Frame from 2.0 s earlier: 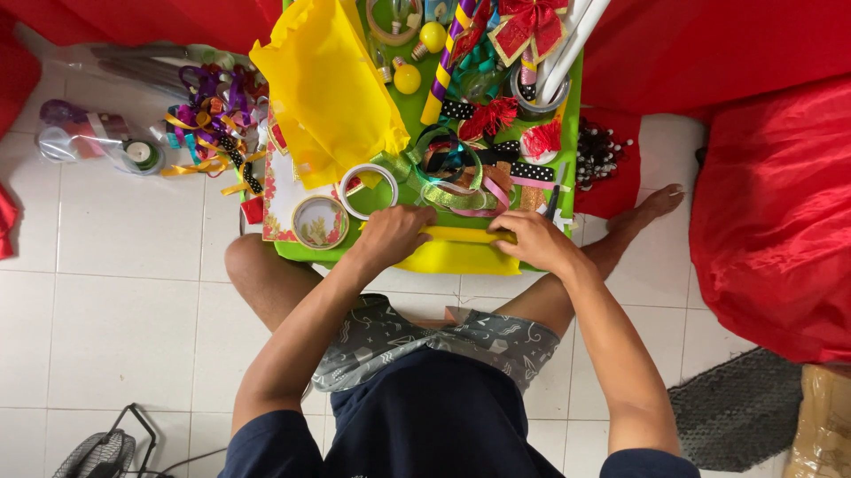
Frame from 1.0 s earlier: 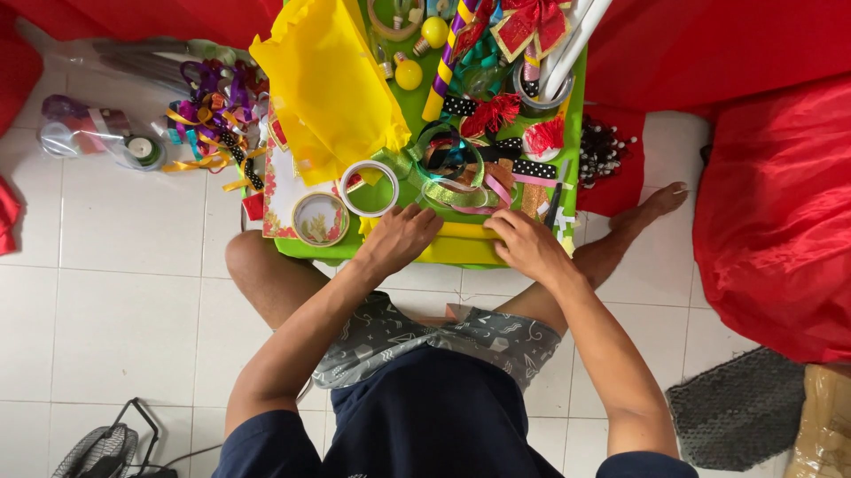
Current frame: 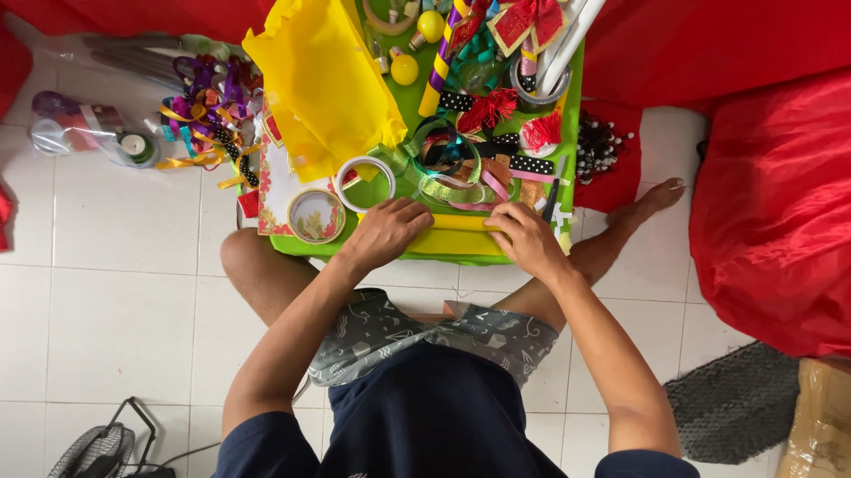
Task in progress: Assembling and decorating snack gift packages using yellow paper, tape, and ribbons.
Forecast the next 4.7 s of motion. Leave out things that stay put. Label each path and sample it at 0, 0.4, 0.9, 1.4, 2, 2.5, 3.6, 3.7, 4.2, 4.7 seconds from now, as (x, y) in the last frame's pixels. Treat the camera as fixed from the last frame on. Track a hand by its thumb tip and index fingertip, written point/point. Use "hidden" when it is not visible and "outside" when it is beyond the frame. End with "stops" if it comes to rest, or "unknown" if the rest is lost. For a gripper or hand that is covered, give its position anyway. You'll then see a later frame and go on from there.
yellow rolled paper tube: (448, 227) (448, 226) (448, 226) (448, 226) (449, 227) (450, 228) (444, 240) stops
left hand: (422, 218)/(430, 221) (416, 220)/(430, 221) (411, 219)/(432, 219) (403, 227)/(416, 226) (401, 226)/(419, 222) (401, 231)/(414, 228) (422, 247)/(429, 238) (421, 251)/(429, 238) (424, 252)/(432, 238) (425, 255)/(439, 231)
right hand: (495, 231)/(488, 225) (497, 231)/(487, 224) (496, 232)/(486, 226) (495, 233)/(487, 227) (494, 234)/(487, 228) (498, 236)/(486, 230) (492, 242)/(483, 237) (491, 245)/(482, 239) (481, 253)/(477, 243) (484, 251)/(489, 215)

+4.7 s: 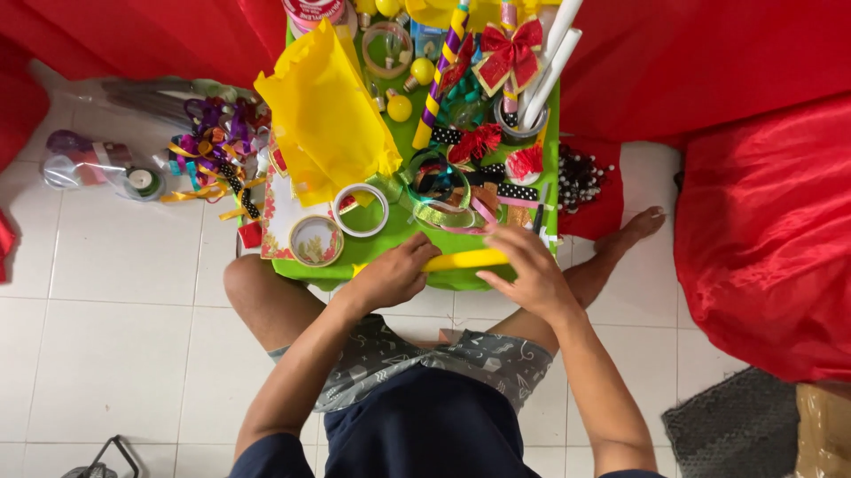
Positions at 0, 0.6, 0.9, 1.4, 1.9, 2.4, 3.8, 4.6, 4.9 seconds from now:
yellow rolled paper tube: (439, 263) (447, 300) (426, 278) (428, 266) (443, 264) stops
white tape roll: (360, 210) (360, 210) (360, 210) (360, 210) (360, 210) (366, 210) (462, 271) (459, 273) (455, 274)
left hand: (423, 277)/(436, 254) (447, 329)/(460, 303) (441, 309)/(441, 284) (444, 290)/(439, 269) (425, 278)/(424, 250) (404, 254)/(402, 243) (442, 294)/(441, 274) (438, 283)/(436, 282) (421, 274)/(427, 272)
right hand: (479, 272)/(482, 237) (460, 284)/(426, 252) (444, 302)/(440, 254) (472, 274)/(454, 254) (481, 269)/(466, 249) (475, 272)/(469, 249) (460, 307)/(469, 291) stops

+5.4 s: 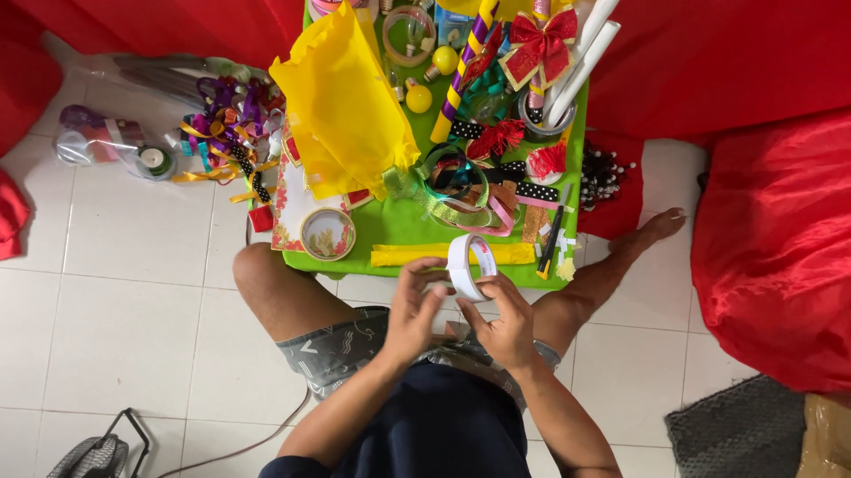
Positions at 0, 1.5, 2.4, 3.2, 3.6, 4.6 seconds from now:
white tape roll: (472, 267) (450, 292) (398, 216) (400, 212) (393, 204) (404, 212)
black-handled craft knife: (555, 230) (555, 230) (561, 217) (455, 244) (450, 232) (432, 267)
left hand: (442, 285)/(441, 261) (464, 328)/(449, 255) (415, 245)/(396, 181) (407, 243)/(399, 187) (392, 234)/(396, 184) (389, 247)/(406, 234)
right hand: (457, 298)/(471, 290) (477, 307)/(470, 287) (553, 228)/(569, 215) (462, 255)/(452, 238) (458, 241)/(451, 228) (446, 279)/(436, 260)

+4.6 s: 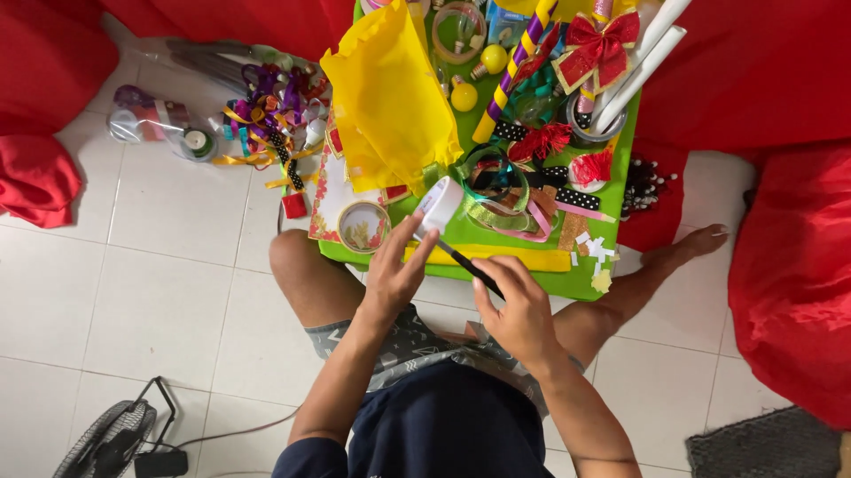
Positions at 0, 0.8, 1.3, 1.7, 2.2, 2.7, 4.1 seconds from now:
white tape roll: (439, 207) (457, 240) (458, 242) (457, 240) (453, 235) (447, 227) (448, 221)
black-handled craft knife: (467, 264) (476, 292) (478, 292) (475, 291) (474, 288) (469, 281) (466, 269)
left hand: (422, 241)/(441, 229) (433, 278)/(453, 279) (440, 269)/(449, 271) (441, 269)/(447, 270) (439, 267)/(446, 267) (435, 259)/(443, 260) (433, 256)/(450, 251)
right hand: (478, 277)/(469, 258) (483, 303)/(480, 286) (485, 310)/(489, 290) (485, 314)/(488, 293) (480, 308)/(484, 289) (482, 301)/(483, 285) (479, 284)/(476, 273)

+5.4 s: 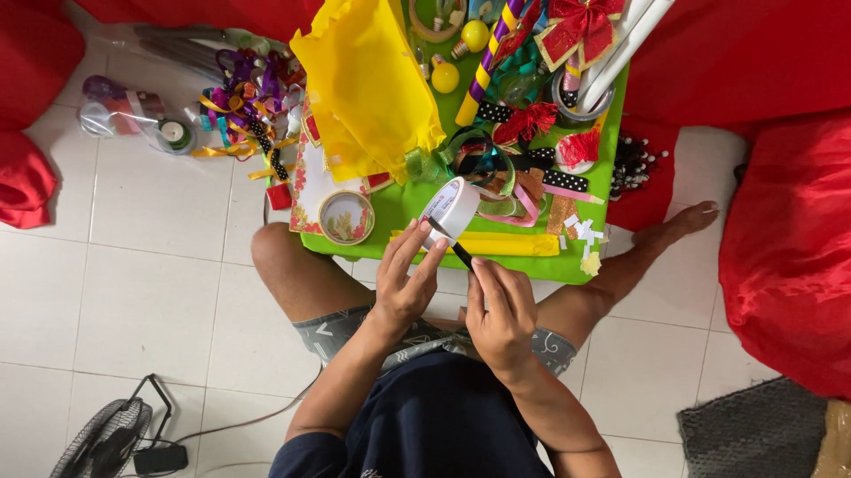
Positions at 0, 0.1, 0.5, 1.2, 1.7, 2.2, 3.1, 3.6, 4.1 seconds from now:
white tape roll: (449, 212) (450, 212) (411, 196) (413, 211) (406, 201) stops
black-handled craft knife: (464, 256) (465, 256) (497, 253) (603, 204) (589, 184) stops
small strip of white tape: hidden hidden hidden hidden hidden (478, 261) (512, 248) (499, 237) (480, 236)
left hand: (433, 246)/(451, 238) (433, 247)/(450, 240) (401, 233)/(405, 221) (396, 219)/(397, 172) (384, 209)/(376, 164) (448, 300)/(474, 255) (462, 270)/(466, 236) (462, 252)/(468, 245) (462, 250)/(470, 245)
right hand: (475, 269)/(473, 255) (475, 268)/(473, 255) (504, 269)/(507, 251) (593, 210)/(607, 201) (588, 188)/(602, 179) (485, 276)/(482, 266) (518, 253)/(513, 248) (510, 243)/(506, 237) (490, 241)/(487, 237)

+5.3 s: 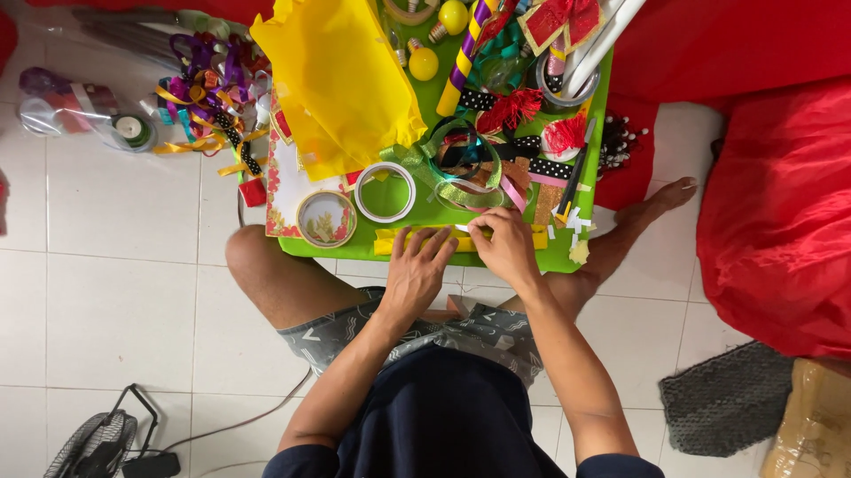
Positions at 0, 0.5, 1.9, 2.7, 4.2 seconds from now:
right hand: (472, 230)/(473, 227) (472, 230)/(472, 229) (481, 242)/(474, 232) (480, 259)/(475, 252) (479, 252)/(476, 246)

